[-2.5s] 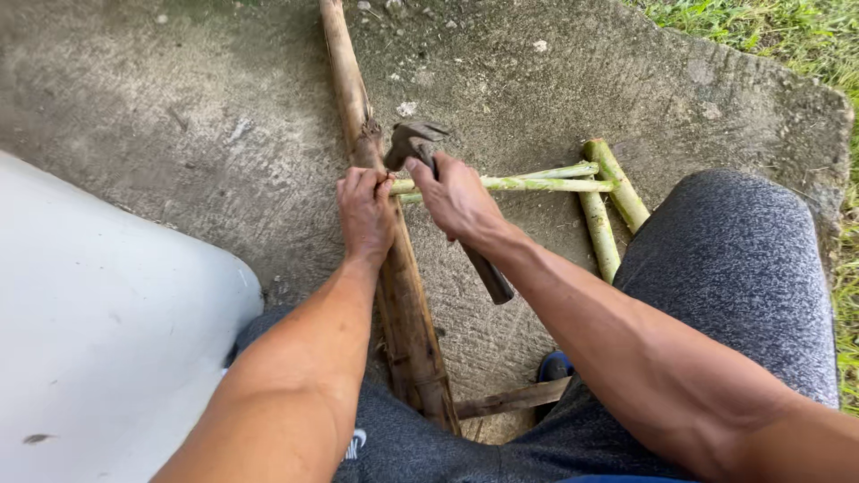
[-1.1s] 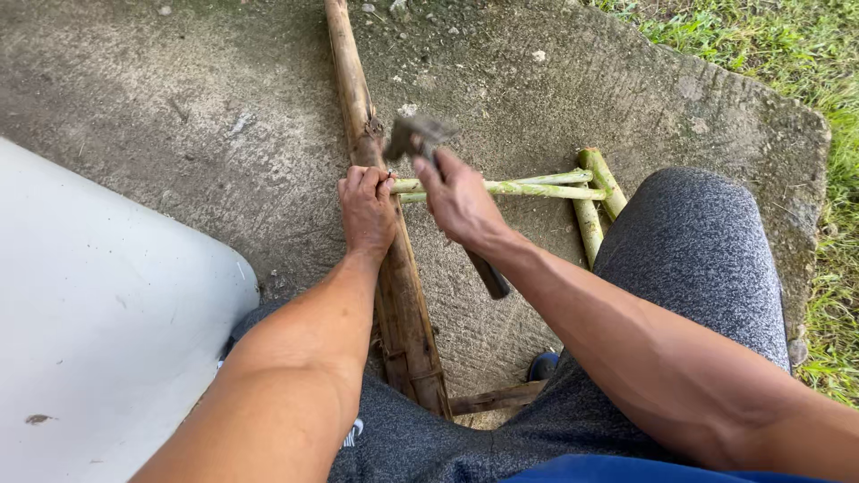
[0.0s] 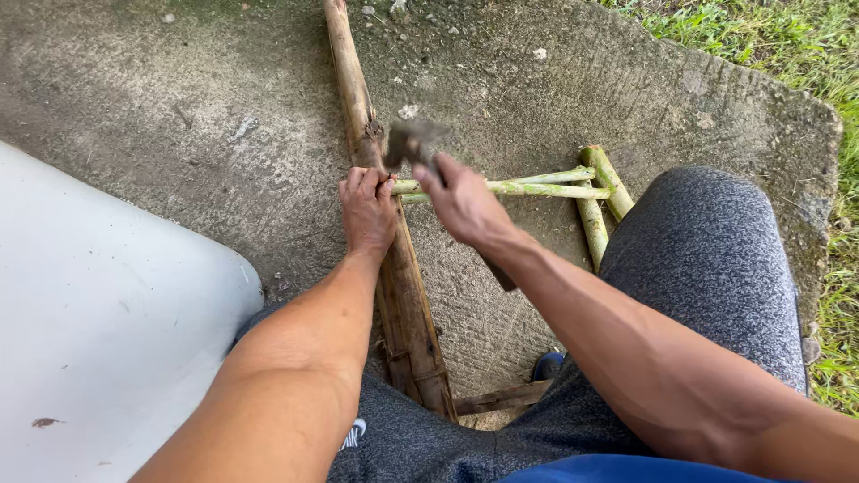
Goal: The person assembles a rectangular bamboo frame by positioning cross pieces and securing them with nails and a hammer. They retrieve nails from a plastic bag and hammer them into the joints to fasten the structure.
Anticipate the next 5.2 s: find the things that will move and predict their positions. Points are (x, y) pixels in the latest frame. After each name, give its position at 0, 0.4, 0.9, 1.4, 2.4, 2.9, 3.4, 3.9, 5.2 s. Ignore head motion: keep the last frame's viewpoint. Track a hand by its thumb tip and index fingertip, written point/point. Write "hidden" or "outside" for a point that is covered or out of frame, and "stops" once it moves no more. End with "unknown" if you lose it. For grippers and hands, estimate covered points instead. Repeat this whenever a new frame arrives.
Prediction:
claw hammer: (440, 185) (441, 145) (444, 137) (440, 144) (440, 181) (443, 182) (442, 182) (447, 149) (437, 185)
right hand: (422, 156)/(425, 173) (424, 144)/(427, 154) (432, 127)/(431, 155) (422, 130)/(425, 159) (421, 153)/(424, 181) (415, 164)/(424, 185) (417, 155)/(428, 171) (422, 144)/(424, 169) (420, 156)/(428, 181)

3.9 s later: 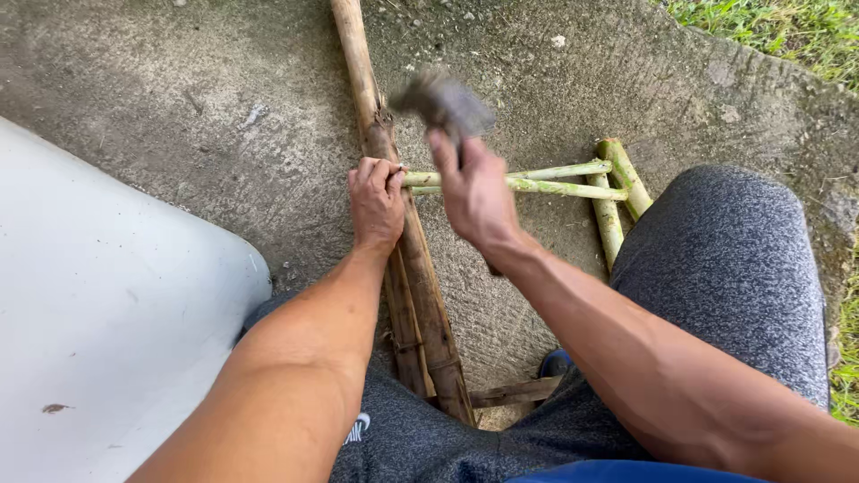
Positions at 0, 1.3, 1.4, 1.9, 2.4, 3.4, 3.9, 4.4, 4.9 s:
claw hammer: (459, 148) (447, 185) (454, 181) (451, 201) (463, 171) (453, 188) stops
thin green stick: (514, 185) (512, 186) (520, 185) (512, 196) (516, 194) (498, 174) stops
left hand: (400, 175)/(397, 173) (403, 179)/(398, 175) (403, 179)/(399, 177) (402, 180)/(399, 179) (406, 181)/(402, 181) (394, 176)/(386, 160) (391, 181)/(379, 166) (410, 190)/(376, 164) (394, 175)/(378, 167)
right hand: (434, 143)/(434, 167) (431, 155)/(438, 179) (428, 165)/(442, 192) (438, 173)/(440, 196) (437, 150)/(439, 167) (433, 161)/(442, 198) (434, 168)/(443, 203) stops

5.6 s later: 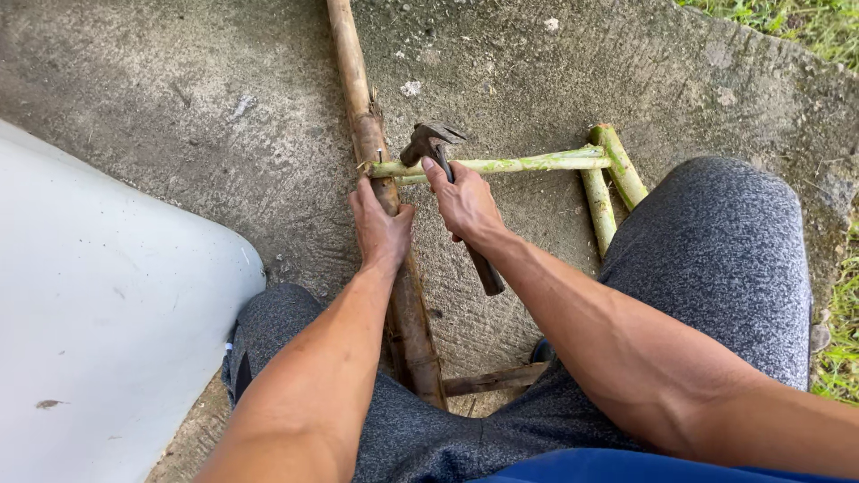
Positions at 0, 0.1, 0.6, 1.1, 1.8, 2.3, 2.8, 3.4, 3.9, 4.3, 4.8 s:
claw hammer: (450, 184) (453, 181) (453, 183) (455, 182) (460, 205) (478, 268) (493, 321) stops
long brown bamboo pole: (388, 208) (388, 206) (382, 208) (382, 214) (379, 209) (380, 221) (385, 236) (369, 232) (371, 241) (378, 244) (382, 259)
thin green stick: (489, 166) (489, 166) (489, 166) (494, 169) (490, 166) (495, 173) (518, 218) stops
left hand: (409, 209)/(364, 174) (406, 208)/(360, 172) (397, 197)/(357, 156) (385, 178)/(372, 165) (379, 177)/(366, 161) (376, 178)/(359, 157) (386, 213)/(350, 183) (381, 287)/(355, 248) (410, 313)/(356, 275) (416, 315)/(370, 276) (435, 383)/(388, 336)
right hand: (426, 157)/(440, 193) (427, 156)/(440, 192) (429, 158)/(439, 187) (431, 160)/(440, 190) (455, 215)/(460, 213) (483, 275)/(485, 267) (427, 257)/(429, 246) (382, 293)/(396, 274) (375, 295)/(390, 296) (389, 306)/(397, 311) (395, 318)/(400, 323)

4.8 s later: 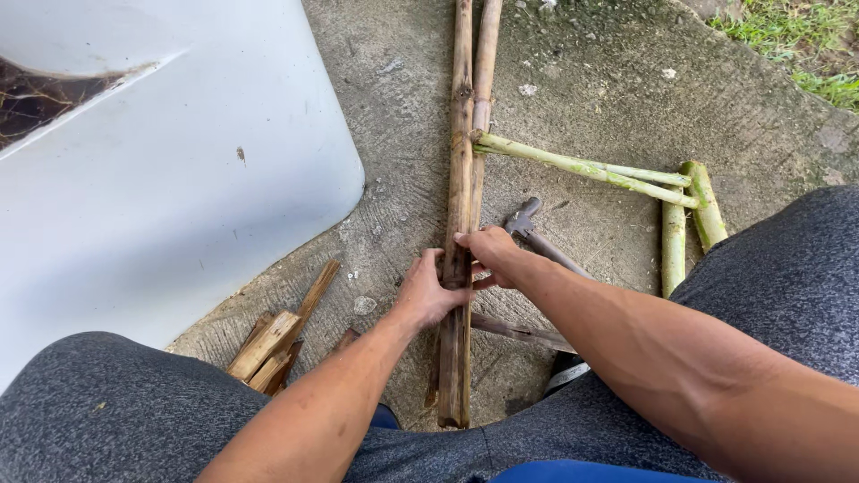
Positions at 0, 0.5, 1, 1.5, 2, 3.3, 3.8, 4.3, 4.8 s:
long brown bamboo pole: (460, 181) (462, 175) (469, 167) (465, 160) (464, 161) (466, 172) stops
left hand: (472, 298)/(442, 253) (474, 281)/(439, 228) (472, 276)/(444, 219) (459, 222)/(438, 195) (459, 223)/(438, 190) (457, 300)/(443, 240) (457, 305)/(439, 253) (459, 308)/(436, 251) (454, 310)/(428, 252)
right hand: (454, 236)/(455, 248) (460, 236)/(469, 226) (447, 244)/(461, 229) (445, 248)/(453, 232) (447, 248)/(457, 228) (452, 255)/(464, 243) (451, 235)/(458, 241) (451, 231)/(461, 235) (447, 234)/(461, 233)

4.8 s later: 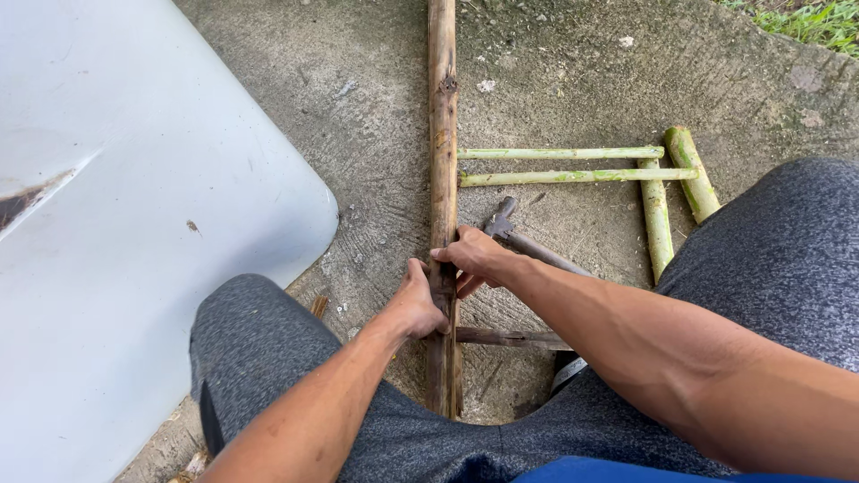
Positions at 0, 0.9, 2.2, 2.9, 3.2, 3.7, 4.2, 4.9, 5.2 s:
long brown bamboo pole: (443, 188) (442, 171) (440, 166) (438, 165) (439, 165) (440, 166) (442, 177) (438, 176) (436, 174)
thin green stick: (577, 176) (577, 176) (577, 176) (577, 176) (577, 176) (577, 176) (577, 176) (539, 144) (537, 144)
left hand: (453, 326)/(420, 270) (453, 197)/(429, 198) (451, 197)/(428, 200) (448, 196)/(429, 198) (450, 198)/(430, 199) (454, 171)/(436, 151) (454, 178)/(435, 157) stops
right hand: (435, 250)/(450, 246) (430, 254)/(445, 249) (432, 253)/(450, 252) (434, 253)/(447, 250) (434, 253)/(446, 249) (433, 256)/(447, 252) (531, 181)/(529, 195) (524, 152)/(518, 158) (523, 152)/(516, 158)

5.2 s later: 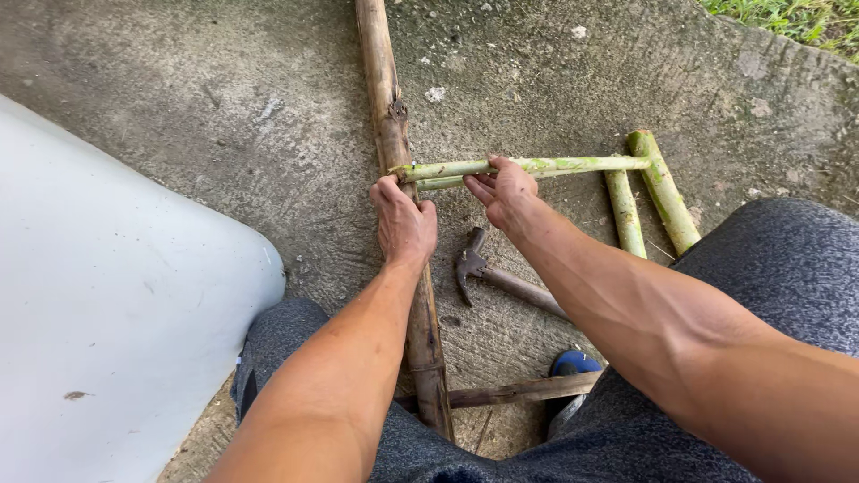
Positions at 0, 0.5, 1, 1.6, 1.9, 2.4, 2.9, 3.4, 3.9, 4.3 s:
claw hammer: (507, 283) (507, 283) (507, 283) (507, 283) (507, 283) (507, 283) (488, 259) (459, 179) (478, 160) (478, 145)
thin green stick: (522, 166) (518, 155) (515, 157) (511, 153) (513, 154) (505, 159) (506, 161) (495, 156) (501, 158) (505, 141)
left hand: (423, 205)/(394, 183) (411, 184)/(392, 172) (409, 182)/(379, 163) (403, 174)/(388, 161) (406, 175)/(391, 166) stops
right hand: (496, 159)/(488, 166) (490, 155)/(483, 162) (485, 154)/(479, 159) (483, 152)/(475, 159) (485, 154)/(475, 160) (506, 237)/(511, 239) (485, 265)/(495, 265) (437, 163)/(450, 194) (468, 176)/(478, 167) (473, 151)/(489, 147)

